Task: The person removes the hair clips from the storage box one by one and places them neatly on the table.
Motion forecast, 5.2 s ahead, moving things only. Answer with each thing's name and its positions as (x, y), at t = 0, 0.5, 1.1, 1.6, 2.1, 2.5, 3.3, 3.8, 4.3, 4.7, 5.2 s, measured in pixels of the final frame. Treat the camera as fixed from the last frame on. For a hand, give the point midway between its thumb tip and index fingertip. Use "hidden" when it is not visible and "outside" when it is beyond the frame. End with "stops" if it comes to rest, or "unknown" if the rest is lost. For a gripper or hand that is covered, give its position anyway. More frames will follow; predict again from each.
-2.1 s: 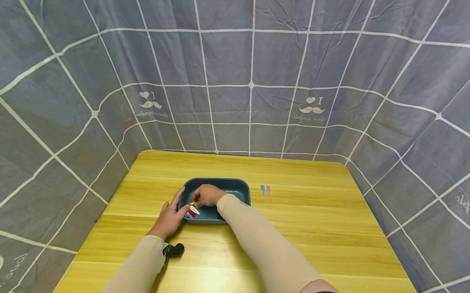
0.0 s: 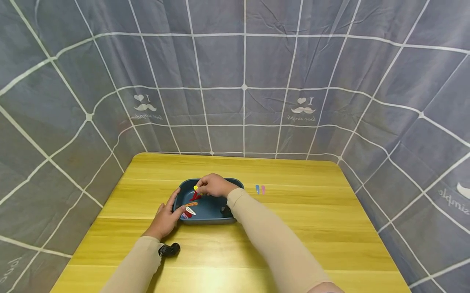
yellow hair clip: (196, 188) (211, 177) (232, 170) (254, 172) (267, 177) (270, 183) (269, 188) stops
right hand: (194, 192) (208, 180) (227, 169) (250, 171) (264, 177) (267, 182) (267, 187) stops

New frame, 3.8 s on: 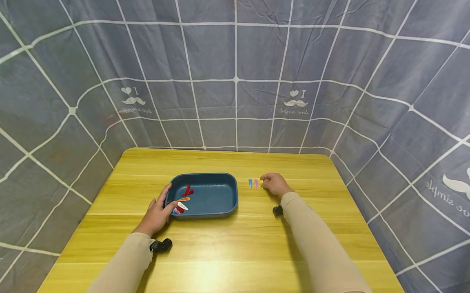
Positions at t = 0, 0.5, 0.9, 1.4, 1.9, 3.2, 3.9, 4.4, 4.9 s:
right hand: (259, 182) (259, 183) (258, 183) (259, 183) (259, 182) (254, 172) (231, 164) (213, 167) (201, 171)

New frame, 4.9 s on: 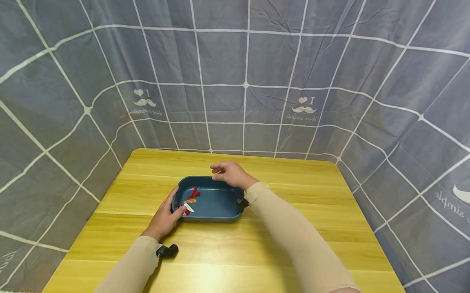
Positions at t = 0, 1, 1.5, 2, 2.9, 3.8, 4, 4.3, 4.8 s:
orange hair clip: (190, 201) (190, 201) (190, 201) (190, 201) hidden (188, 204) (189, 204) (190, 201) (199, 187)
right hand: (208, 173) (193, 180) (188, 189) (185, 198) (183, 207) (186, 206) (187, 206) (188, 202) (194, 188)

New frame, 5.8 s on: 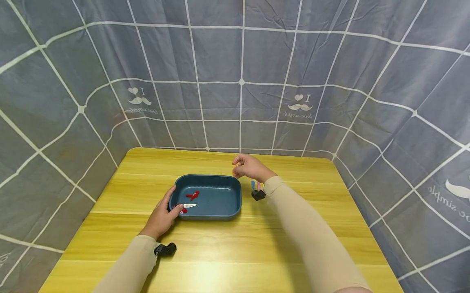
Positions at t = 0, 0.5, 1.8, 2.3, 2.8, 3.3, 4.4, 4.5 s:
orange hair clip: (236, 166) (249, 168) (271, 175) (271, 183) stops
right hand: (230, 169) (244, 168) (267, 173) (268, 180) (268, 183) stops

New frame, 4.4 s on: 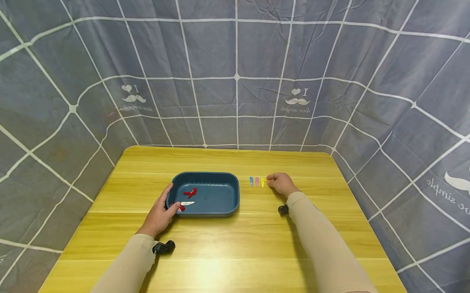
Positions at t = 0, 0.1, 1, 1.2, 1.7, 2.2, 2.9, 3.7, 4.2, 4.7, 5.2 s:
right hand: (265, 181) (265, 181) (265, 181) (265, 181) (265, 181) (265, 182) (265, 181) (245, 163) (226, 165) (208, 170) (196, 176)

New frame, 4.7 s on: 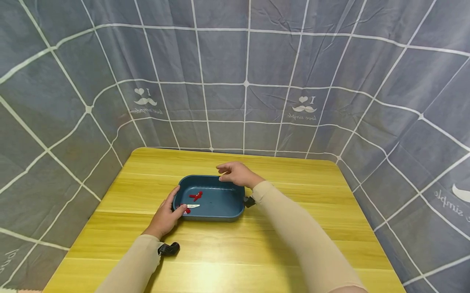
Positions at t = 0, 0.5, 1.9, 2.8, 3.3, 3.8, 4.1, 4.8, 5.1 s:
right hand: (215, 174) (203, 179) (182, 204) (182, 209) (183, 207) (184, 207) (185, 204) (188, 198) (190, 197)

